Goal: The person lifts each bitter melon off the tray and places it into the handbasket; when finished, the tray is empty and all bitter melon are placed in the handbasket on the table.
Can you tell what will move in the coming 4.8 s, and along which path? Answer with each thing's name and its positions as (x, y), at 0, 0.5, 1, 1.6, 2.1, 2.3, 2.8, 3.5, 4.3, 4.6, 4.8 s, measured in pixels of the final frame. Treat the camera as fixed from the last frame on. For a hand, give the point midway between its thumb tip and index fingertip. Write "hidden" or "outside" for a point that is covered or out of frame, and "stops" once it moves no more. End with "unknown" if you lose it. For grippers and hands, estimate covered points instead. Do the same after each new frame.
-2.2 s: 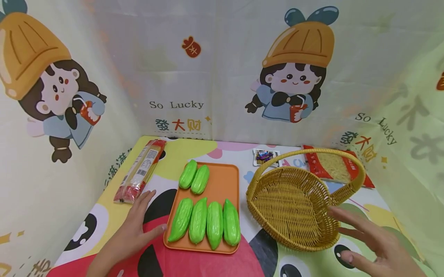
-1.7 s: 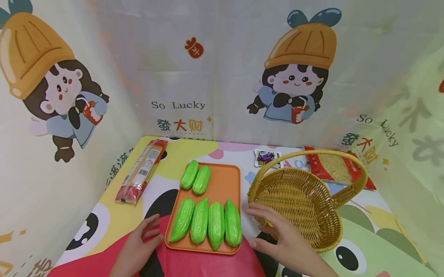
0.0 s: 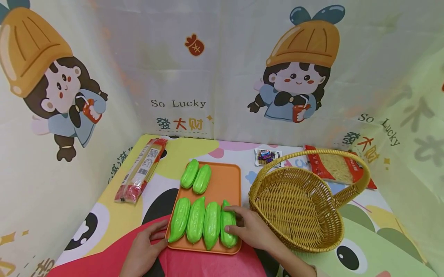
green bitter melon: (228, 225) (229, 227) (239, 227) (288, 203) (277, 204) (274, 204) (272, 205) (271, 205) (273, 201) stops
right hand: (223, 220) (225, 221) (237, 221) (288, 198) (278, 199) (275, 199) (272, 200) (273, 200) (250, 215) (223, 218) (216, 217)

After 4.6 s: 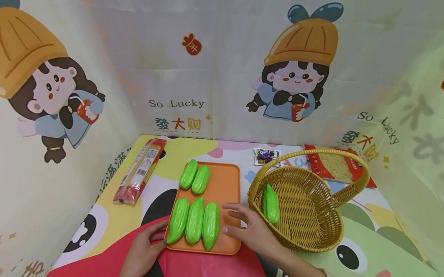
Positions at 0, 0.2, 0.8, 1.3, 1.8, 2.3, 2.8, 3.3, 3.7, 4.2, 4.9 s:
green bitter melon: (211, 225) (211, 225) (211, 226) (212, 226) (218, 224) (253, 223) (295, 207) (292, 213) (289, 213) stops
right hand: (222, 219) (215, 218) (207, 218) (208, 218) (216, 216) (255, 216) (298, 200) (291, 204) (288, 206) stops

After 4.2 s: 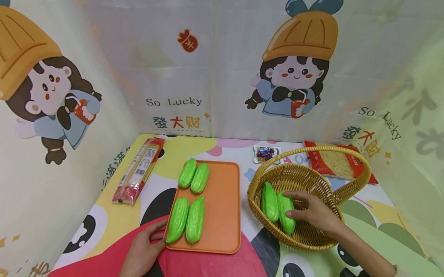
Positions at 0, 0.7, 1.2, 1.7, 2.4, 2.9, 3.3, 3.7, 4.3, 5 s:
green bitter melon: (195, 222) (195, 222) (195, 222) (195, 222) (195, 222) (194, 222) (194, 222) (194, 223) (203, 222) (250, 220)
right hand: (286, 205) (286, 205) (289, 196) (245, 208) (194, 211) (190, 214) (189, 216) (189, 216) (199, 214) (250, 213)

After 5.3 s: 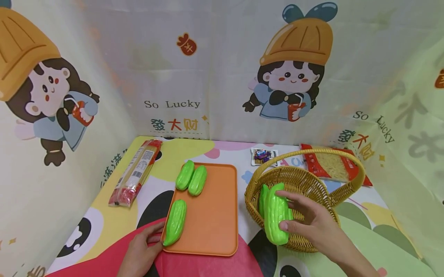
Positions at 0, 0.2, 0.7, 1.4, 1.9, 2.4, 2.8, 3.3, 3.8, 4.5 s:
green bitter melon: (276, 216) (293, 212) (308, 212) (304, 215) (303, 217) (303, 219) (304, 219) (302, 212) stops
right hand: (279, 210) (296, 205) (307, 205) (300, 209) (297, 211) (297, 213) (297, 211) (295, 203) (226, 212) (174, 211)

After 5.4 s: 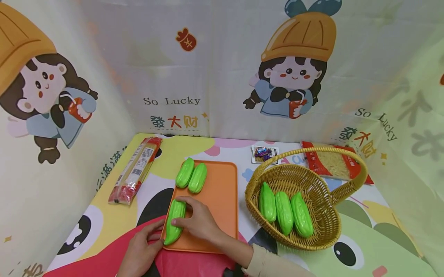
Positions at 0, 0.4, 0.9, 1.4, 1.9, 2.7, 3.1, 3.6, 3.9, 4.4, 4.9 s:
green bitter melon: (175, 220) (179, 223) (206, 230) (257, 225) (287, 207) (282, 203) (281, 203) (280, 204) (280, 203) (275, 200) (275, 200)
right hand: (171, 212) (175, 213) (204, 218) (258, 215) (288, 198) (281, 195) (280, 195) (278, 197) (279, 197) (283, 193) (269, 201)

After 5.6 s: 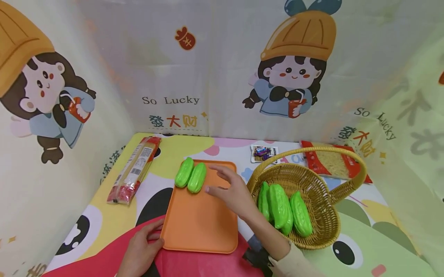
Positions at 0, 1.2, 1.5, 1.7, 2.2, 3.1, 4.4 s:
green bitter melon: (197, 178) (196, 179) (196, 179) (197, 179) (195, 178) (241, 210) (299, 212)
right hand: (205, 179) (193, 172) (193, 172) (193, 172) (191, 171) (242, 204) (300, 206)

